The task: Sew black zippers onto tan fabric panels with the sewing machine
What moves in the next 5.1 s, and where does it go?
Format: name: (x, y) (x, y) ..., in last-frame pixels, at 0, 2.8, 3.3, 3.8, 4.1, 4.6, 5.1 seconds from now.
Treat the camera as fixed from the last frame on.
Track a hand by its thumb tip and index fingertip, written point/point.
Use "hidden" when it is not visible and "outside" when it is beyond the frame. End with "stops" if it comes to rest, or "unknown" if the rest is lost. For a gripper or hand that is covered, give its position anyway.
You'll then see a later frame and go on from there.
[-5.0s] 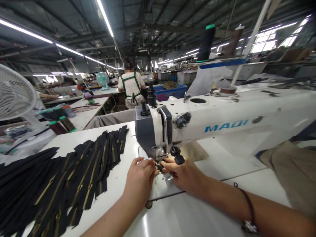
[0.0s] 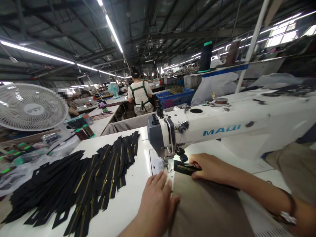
tan fabric panel: hidden outside outside (217, 204) (219, 200) (219, 198) (222, 201)
left hand: (175, 196)/(174, 182) outside/(171, 199) outside/(229, 236) outside/(245, 233) outside (192, 228)/(196, 233) (192, 218)/(190, 226)

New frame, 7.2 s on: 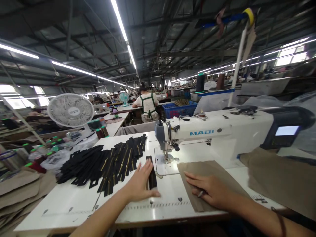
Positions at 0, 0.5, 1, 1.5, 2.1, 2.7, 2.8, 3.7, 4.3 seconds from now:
tan fabric panel: (210, 179) (196, 173) stops
black zipper with brass teeth: (152, 172) (166, 195) (172, 180) (176, 187) (177, 187) stops
small metal thread snips: (201, 194) (184, 184) (187, 187) stops
left hand: (163, 201)/(156, 164) (162, 208)/(167, 201) (167, 169)/(171, 167) (172, 172)/(176, 167) (174, 173)/(176, 168) (173, 173)/(176, 166) (172, 174)/(176, 165) (185, 200)/(179, 167) (184, 199)/(176, 165)
right hand: (194, 192)/(184, 182) (181, 181)/(174, 174) (180, 182)/(172, 175) (182, 180)/(173, 175) (182, 181)/(173, 176) (183, 182)/(174, 177) (184, 182)/(174, 177) (185, 183)/(177, 176) (182, 194)/(176, 172)

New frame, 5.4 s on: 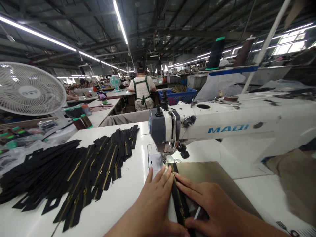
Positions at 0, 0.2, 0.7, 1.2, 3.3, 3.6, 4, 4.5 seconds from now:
tan fabric panel: (210, 183) (208, 183) (210, 183) (209, 184) (201, 182) (211, 189) (213, 187) (209, 185)
black slotted zipper trim: hidden hidden hidden hidden (65, 154) (144, 191) (151, 231) outside
right hand: (189, 219)/(176, 182) (188, 220)/(176, 180) (188, 221)/(175, 178) (187, 220)/(175, 178) (185, 207)/(177, 185) (186, 215)/(173, 183) (188, 219)/(174, 181) (188, 221)/(174, 181)

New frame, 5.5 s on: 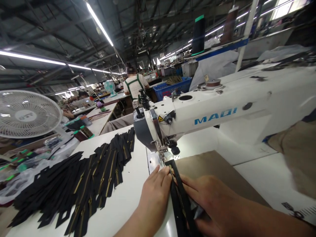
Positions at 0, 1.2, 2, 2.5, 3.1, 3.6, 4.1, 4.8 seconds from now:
black zipper with brass teeth: (178, 197) (174, 183) (177, 193) (178, 191) (177, 189) (175, 183) (175, 183) (177, 192)
black slotted zipper trim: (180, 197) (176, 184) (179, 193) (180, 191) (178, 189) (176, 184) (177, 184) (179, 192)
right hand: (192, 221)/(170, 189) (181, 193)/(172, 178) (192, 219)/(169, 190) (193, 218)/(170, 187) (191, 210)/(172, 183) (184, 193)/(174, 178) (182, 194)/(171, 177) (190, 219)/(169, 188)

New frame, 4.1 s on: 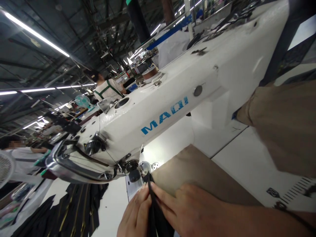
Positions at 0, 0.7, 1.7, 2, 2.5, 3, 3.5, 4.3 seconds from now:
tan fabric panel: (195, 176) (189, 183) (178, 179) (178, 176) (175, 178) (174, 178) (173, 169) (175, 187)
black zipper with brass teeth: (156, 211) (159, 226) (159, 219) (159, 220) (159, 219) (158, 220) (153, 206) (149, 204)
black slotted zipper trim: (159, 211) (161, 225) (161, 220) (162, 220) (162, 218) (160, 220) (155, 206) (151, 205)
small metal thread snips: hidden outside (177, 225) (176, 225) (177, 223) (174, 224) (164, 207) outside
left hand: (146, 212)/(154, 196) (147, 213)/(154, 199) (145, 199)/(150, 190) (146, 200)/(151, 192) (147, 197)/(150, 193) (145, 199)/(149, 191) (141, 194)/(148, 189) (146, 224)/(151, 209)
right hand: (165, 225)/(151, 203) outside/(150, 221) outside/(152, 203) (170, 236)/(151, 200) (171, 234)/(151, 202) (170, 233)/(146, 201) (161, 219)/(139, 195) outside/(161, 225)

